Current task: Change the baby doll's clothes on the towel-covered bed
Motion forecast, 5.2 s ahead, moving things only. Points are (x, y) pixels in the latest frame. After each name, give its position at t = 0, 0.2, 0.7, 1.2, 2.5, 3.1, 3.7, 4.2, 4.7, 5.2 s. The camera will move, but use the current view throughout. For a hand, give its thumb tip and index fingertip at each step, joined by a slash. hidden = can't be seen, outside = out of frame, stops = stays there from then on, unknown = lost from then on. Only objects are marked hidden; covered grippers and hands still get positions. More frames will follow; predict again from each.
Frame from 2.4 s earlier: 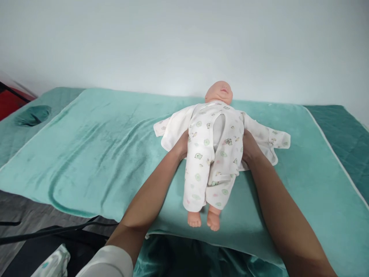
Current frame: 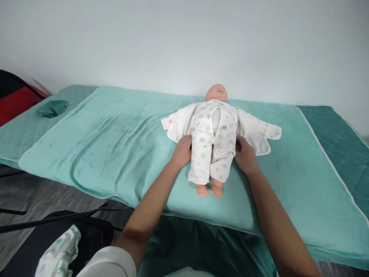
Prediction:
white patterned baby pants: (213, 143) (213, 143) (213, 143) (213, 143) (210, 151) (213, 146) (212, 153) (211, 155) (210, 146) (210, 145)
left hand: (196, 144)/(197, 144) (196, 151)/(197, 147) (194, 150)/(194, 149) (191, 152)/(193, 152) (184, 192)/(186, 193) (220, 189)/(222, 181) (216, 204)/(220, 203) (200, 115)/(204, 113) (209, 102)/(204, 106) (204, 101)/(207, 103)
right hand: (231, 146)/(231, 137) (231, 160)/(228, 156) (231, 155)/(227, 155) (230, 157)/(229, 160) (204, 197)/(201, 199) (226, 186)/(223, 185) (231, 209)/(229, 211) (235, 129)/(234, 126) (219, 105)/(225, 110) (222, 101)/(223, 105)

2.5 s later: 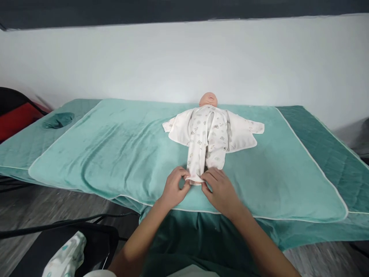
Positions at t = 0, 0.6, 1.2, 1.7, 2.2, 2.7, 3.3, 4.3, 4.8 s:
white patterned baby pants: (206, 143) (209, 140) (209, 145) (208, 147) (206, 141) (206, 140) (206, 151) stops
left hand: (188, 178)/(190, 178) (218, 172)/(218, 166) (215, 183)/(218, 182) (196, 115)/(199, 114) (202, 106)/(199, 110) (199, 106)/(201, 107) (195, 139)/(197, 133) (176, 134)/(170, 133) (168, 131)/(167, 138)
right hand: (204, 180)/(202, 181) (222, 171)/(220, 170) (227, 188)/(226, 189) (225, 124)/(224, 122) (211, 107)/(216, 111) (214, 105)/(215, 108) (223, 135)/(221, 126) (246, 136)/(253, 137) (211, 135)/(206, 129)

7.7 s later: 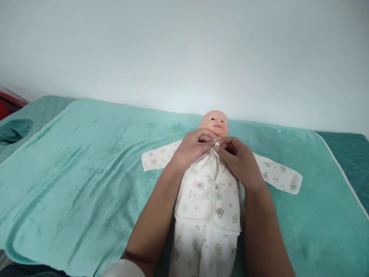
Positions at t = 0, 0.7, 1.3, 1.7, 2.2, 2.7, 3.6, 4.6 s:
white patterned baby shirt: (210, 185) (211, 186) (211, 185) (210, 190) (210, 187) (211, 188) (212, 188) (210, 195)
left hand: (218, 143)/(218, 139) (209, 145)/(219, 145) (204, 157)/(214, 152) (208, 162)/(211, 164) (212, 165)/(216, 162) (214, 164)/(214, 165) (212, 165)/(213, 164) (219, 202)/(212, 197)
right hand: (216, 147)/(217, 145) (221, 144)/(220, 154) (220, 158)/(215, 149) (230, 175)/(230, 168) (219, 166)/(222, 168) (220, 167)/(220, 163) (211, 181)/(218, 167) (217, 196)/(218, 191)

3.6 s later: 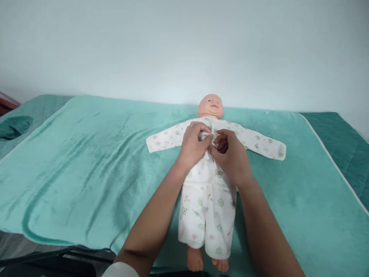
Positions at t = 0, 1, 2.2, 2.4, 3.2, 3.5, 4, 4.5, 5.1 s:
left hand: (210, 136)/(211, 134) (217, 153)/(212, 155) (218, 155)/(209, 154) (218, 154)/(210, 153) (216, 154)/(211, 155) (214, 156)/(211, 153) (208, 158)/(211, 151) (210, 156)/(210, 153) (212, 156)/(208, 161)
right hand: (211, 147)/(215, 136) (216, 152)/(216, 153) (210, 160)/(214, 154) (210, 160)/(214, 153) (209, 162)/(214, 155) (210, 162)/(212, 155) (215, 152)/(217, 153) (216, 155)/(215, 158) (215, 157)/(214, 158)

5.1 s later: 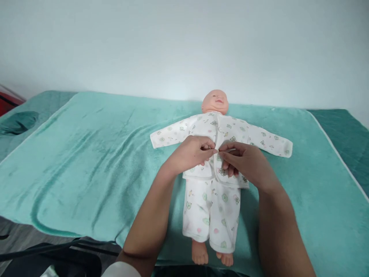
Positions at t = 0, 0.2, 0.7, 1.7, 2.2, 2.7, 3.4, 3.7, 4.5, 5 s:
left hand: (218, 151)/(214, 156) (214, 153)/(214, 155) (216, 153)/(216, 156) (217, 152)/(216, 148) (218, 153)/(217, 144) (220, 151)/(216, 147) (218, 150)/(215, 149) stops

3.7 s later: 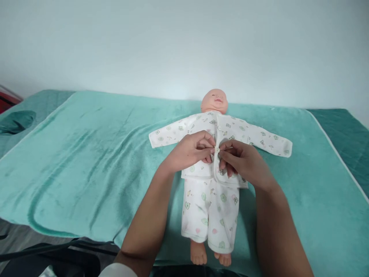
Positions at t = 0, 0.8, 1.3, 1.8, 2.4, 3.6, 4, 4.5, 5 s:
left hand: (216, 151)/(215, 149) (217, 149)/(215, 149) (219, 149)/(215, 151) (222, 150)/(215, 151) (219, 148)/(216, 148) (213, 148)/(216, 149) (215, 145)/(213, 150) (193, 127)/(194, 116) (197, 194)/(205, 177)
right hand: (218, 151)/(219, 153) (217, 150)/(218, 153) (217, 149)/(218, 150) (217, 155)/(218, 152) (217, 149)/(218, 152) (221, 144)/(218, 154) (221, 145)/(218, 154) (227, 141)/(228, 125) (232, 202)/(238, 177)

